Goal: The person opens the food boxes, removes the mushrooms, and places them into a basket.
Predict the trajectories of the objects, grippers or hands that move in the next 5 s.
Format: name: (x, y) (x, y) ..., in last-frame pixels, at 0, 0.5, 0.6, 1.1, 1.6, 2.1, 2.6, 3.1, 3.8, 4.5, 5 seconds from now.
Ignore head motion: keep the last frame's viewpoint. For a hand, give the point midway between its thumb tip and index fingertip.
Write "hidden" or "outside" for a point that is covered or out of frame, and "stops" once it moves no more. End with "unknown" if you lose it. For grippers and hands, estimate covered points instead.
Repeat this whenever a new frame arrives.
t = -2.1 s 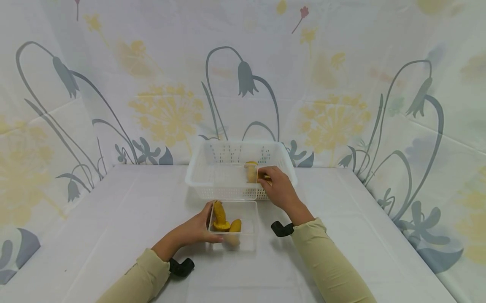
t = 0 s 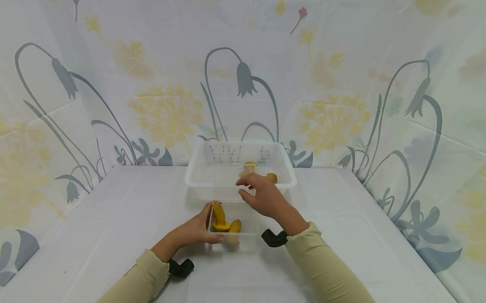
yellow mushroom with flat cap: (220, 218) (220, 218) (220, 218) (220, 218) (220, 218) (220, 218) (221, 219) (226, 217) (236, 199) (248, 182) (254, 171)
right hand: (240, 188) (229, 199) (228, 200) (218, 208) (218, 210) (219, 213) (222, 219) (226, 213) (241, 193) (256, 177) (264, 168)

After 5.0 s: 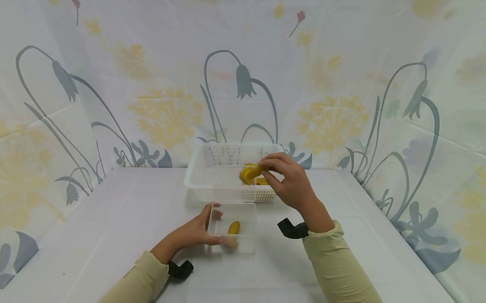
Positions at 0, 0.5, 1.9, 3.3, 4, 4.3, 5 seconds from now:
yellow mushroom with flat cap: (253, 173) (259, 163) (266, 168) (266, 176) (264, 179) (260, 178) (260, 178)
right hand: (263, 170) (271, 161) (273, 171) (270, 179) (266, 178) (263, 177) (253, 180)

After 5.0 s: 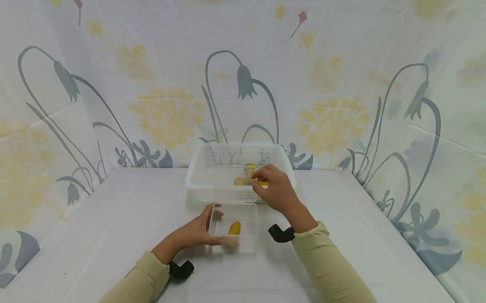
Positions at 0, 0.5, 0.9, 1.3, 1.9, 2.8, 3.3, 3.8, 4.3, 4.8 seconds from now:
right hand: (254, 181) (244, 191) (236, 201) (230, 211) (229, 226) (229, 230) (229, 232) (230, 234) (234, 234) (233, 231)

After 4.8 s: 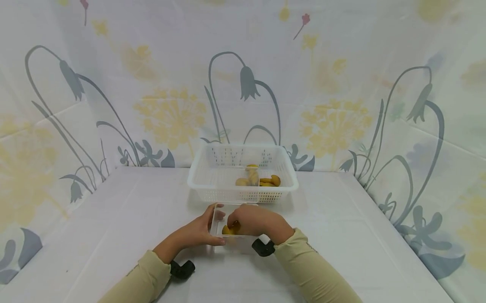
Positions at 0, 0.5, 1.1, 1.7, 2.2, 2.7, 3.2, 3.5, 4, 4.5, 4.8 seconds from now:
yellow mushroom with round cap: (232, 229) (229, 220) (232, 215) (247, 196) (258, 181) (268, 168) (270, 166) (271, 167) (272, 169) (270, 171) (268, 175)
right hand: (235, 232) (232, 221) (236, 215) (251, 197) (261, 183) (271, 170) (273, 167) (274, 167) (274, 170) (273, 172) (275, 174)

